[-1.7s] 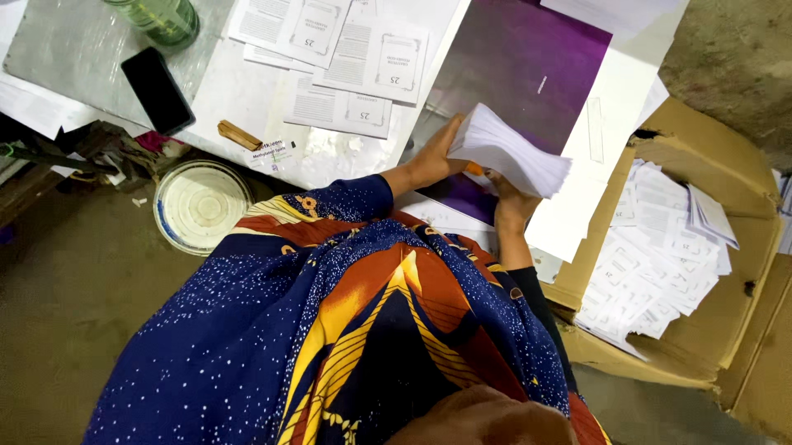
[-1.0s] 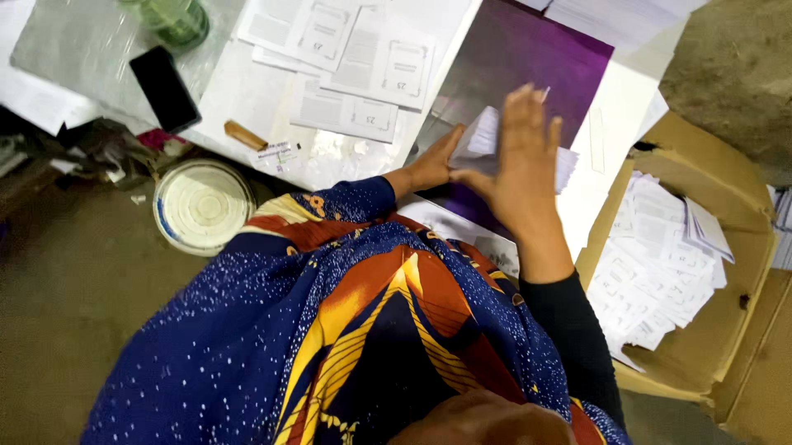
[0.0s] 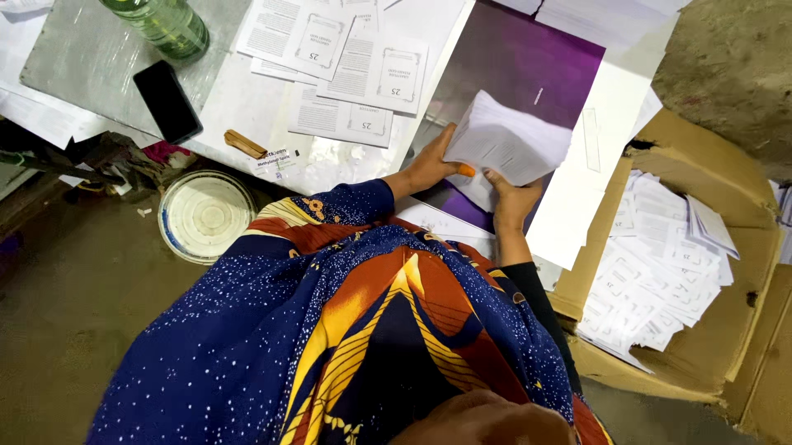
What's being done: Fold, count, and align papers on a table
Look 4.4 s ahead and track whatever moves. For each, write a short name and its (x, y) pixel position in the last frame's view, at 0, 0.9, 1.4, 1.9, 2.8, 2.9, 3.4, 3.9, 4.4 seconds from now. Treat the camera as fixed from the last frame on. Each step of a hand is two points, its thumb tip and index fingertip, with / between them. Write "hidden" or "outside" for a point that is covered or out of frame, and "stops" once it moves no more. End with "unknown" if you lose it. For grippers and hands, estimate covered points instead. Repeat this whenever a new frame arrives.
thick stack of folded printed sheets: (507, 146) (479, 155) (512, 148) (507, 174) (499, 144) stops
left hand: (480, 170)/(466, 128) (460, 170)/(464, 137) (484, 180)/(479, 119) (467, 174)/(471, 144) (490, 163)/(461, 121) (496, 168)/(489, 131) (503, 178)/(505, 133) (521, 136)/(518, 88) (517, 77)/(521, 38)
right hand: (479, 168)/(516, 153) (504, 186)/(515, 168) (493, 181)/(536, 159) (473, 186)/(507, 177) (512, 156)/(547, 151) (512, 153)/(546, 145) (514, 158)/(542, 146) (521, 158)/(549, 144) (522, 156)/(548, 143)

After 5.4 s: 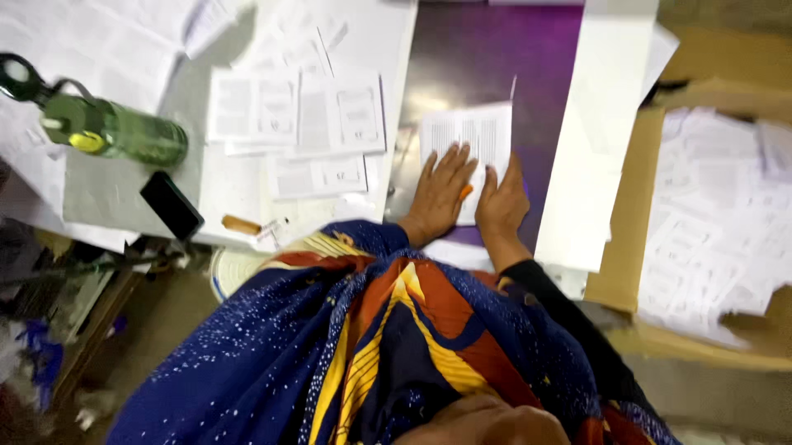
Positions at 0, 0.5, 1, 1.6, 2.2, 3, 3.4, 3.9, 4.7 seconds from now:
thick stack of folded printed sheets: (468, 158) (464, 160) (463, 154) (466, 159) (472, 162) (465, 163) (463, 186) (465, 213) (466, 194)
left hand: (475, 188)/(478, 161) (468, 183)/(472, 164) (467, 183)/(469, 163) (472, 176)/(470, 175) (462, 100)/(460, 103) (439, 178)/(424, 170) (428, 207)/(423, 205) (447, 230)/(424, 203) (446, 226)/(423, 184)
right hand: (493, 170)/(515, 153) (484, 163)/(509, 157) (482, 164)/(508, 158) (486, 166)/(511, 159) (489, 165)/(515, 156) (489, 165)/(511, 159) (461, 204)/(490, 195) (445, 251)/(484, 222) (450, 214)/(491, 189)

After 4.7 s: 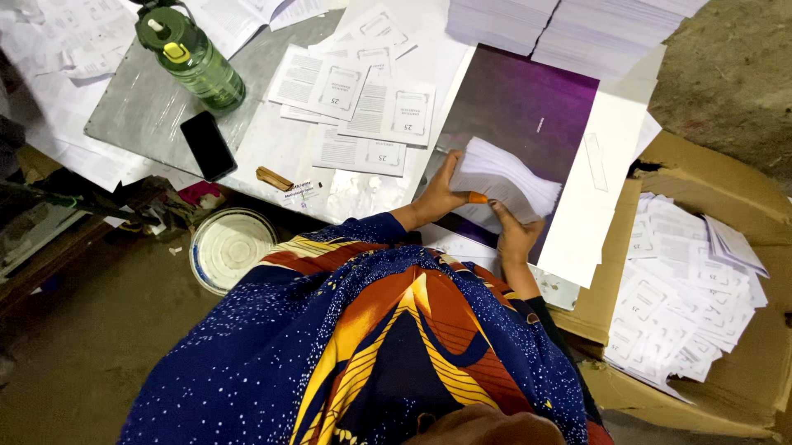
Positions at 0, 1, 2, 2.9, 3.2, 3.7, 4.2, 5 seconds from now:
thick stack of folded printed sheets: (505, 180) (467, 193) (503, 178) (494, 187) (493, 187) (498, 175) (483, 186) (499, 195)
left hand: (487, 200)/(474, 162) (452, 209)/(448, 177) (479, 196)/(469, 157) (470, 205)/(460, 173) (472, 206)/(460, 173) (476, 205)/(462, 172) (478, 180)/(466, 184) (477, 217)/(477, 209)
right hand: (484, 199)/(522, 186) (498, 212)/(501, 187) (474, 205)/(511, 185) (474, 217)/(497, 195) (476, 210)/(503, 196) (475, 195)/(511, 190) (497, 178)/(500, 189) (532, 194)/(506, 198)

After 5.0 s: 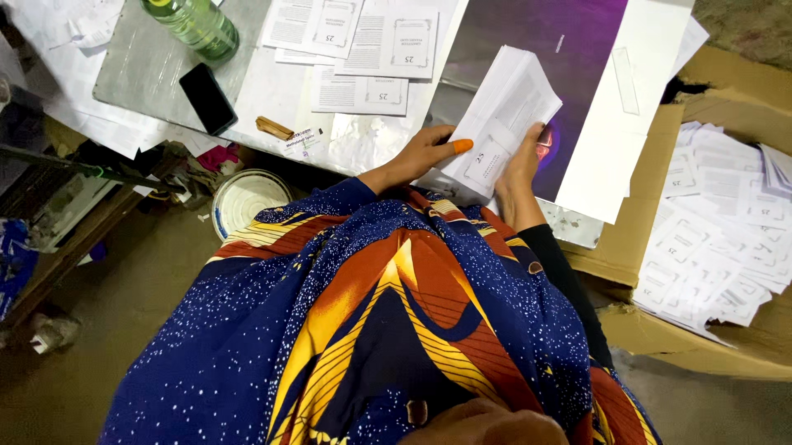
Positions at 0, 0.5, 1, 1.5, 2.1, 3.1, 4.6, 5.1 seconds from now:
thick stack of folded printed sheets: (500, 121) (538, 130) (580, 107) (602, 102) (597, 96) (599, 82) (497, 110) (497, 110)
thin bunch of folded sheets marked 25: hidden hidden hidden hidden hidden hidden (484, 20) (495, 79)
left hand: (473, 144)/(475, 138) (484, 134)/(482, 139) (516, 104)/(509, 111) (523, 96)/(516, 102) (521, 92)/(513, 97) (536, 108)/(526, 111) (403, 55)/(410, 52) (437, 111)/(443, 88)
right hand: (538, 118)/(512, 128) (560, 117)/(528, 141) (601, 95)/(561, 116) (618, 185)/(582, 184) (614, 202)/(581, 196) (594, 198)/(567, 191) (537, 91)/(544, 77) (507, 99)/(513, 91)

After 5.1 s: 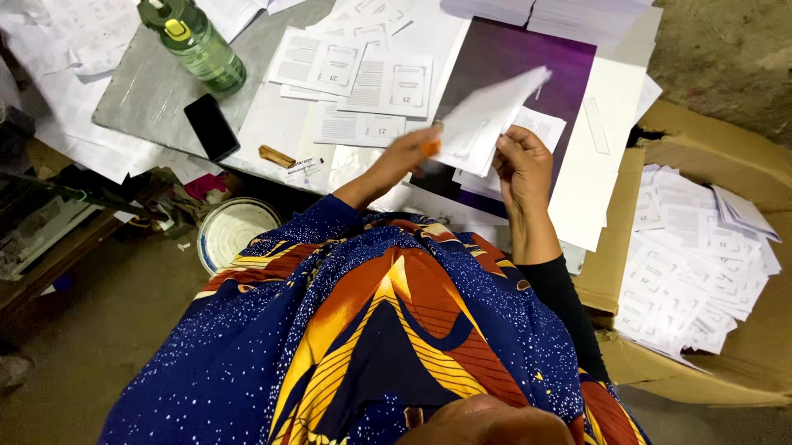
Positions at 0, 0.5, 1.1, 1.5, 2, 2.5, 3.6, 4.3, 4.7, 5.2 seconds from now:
thin bunch of folded sheets marked 25: (488, 121) (477, 119) (468, 117) (481, 121) (475, 137) (471, 144) (458, 166) (440, 176) (402, 133) (389, 158)
left hand: (436, 147)/(440, 127) (439, 161)/(436, 120) (411, 133)/(412, 104) (429, 169)/(434, 126) (415, 147)/(421, 141) (410, 146)/(418, 147) (405, 152)/(411, 154) (401, 156)/(398, 155) (345, 113)/(348, 117) (359, 170)/(353, 150)
right hand: (498, 138)/(503, 132) (493, 146)/(518, 130) (500, 145)/(490, 141) (510, 152)/(501, 140) (509, 157)/(498, 143) (507, 149)/(498, 144) (496, 155)/(490, 157) (491, 151)/(489, 149) (595, 133)/(599, 136) (584, 130)/(590, 137)

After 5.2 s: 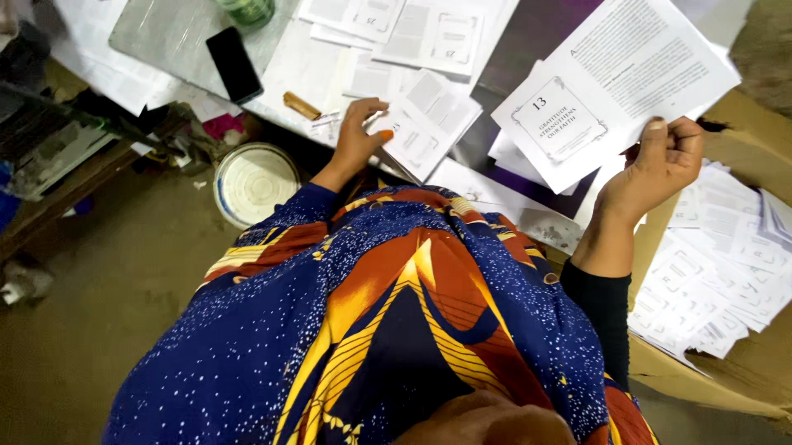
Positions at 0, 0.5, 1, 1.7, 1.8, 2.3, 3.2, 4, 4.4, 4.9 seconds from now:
thick stack of folded printed sheets: (520, 148) (520, 148) (520, 148) (520, 148) (598, 132) (642, 132) (645, 93) (591, 114) (613, 97) (602, 109)
thin bunch of folded sheets marked 25: (423, 124) (407, 163) (425, 119) (572, 124) hidden hidden hidden hidden hidden hidden
folded printed sheet marked 13: (611, 89) (428, 115) hidden hidden hidden hidden hidden hidden hidden hidden
left hand: (389, 134)/(386, 111) (370, 102)/(397, 120) (401, 132)/(401, 114) (525, 118)/(524, 111) (531, 115)/(511, 119) (567, 137)/(549, 126) (534, 162)/(537, 75) (531, 157)/(527, 109) (531, 155)/(532, 101) (538, 148)/(527, 102)
right hand: (657, 121)/(663, 130) (473, 137)/(474, 146) (452, 156)/(452, 162) (580, 148)/(636, 126) (570, 154)/(622, 142) (565, 161)/(603, 158) (554, 157)/(631, 120) (522, 157)/(560, 144) (527, 157)/(579, 137) (528, 152)/(564, 141)

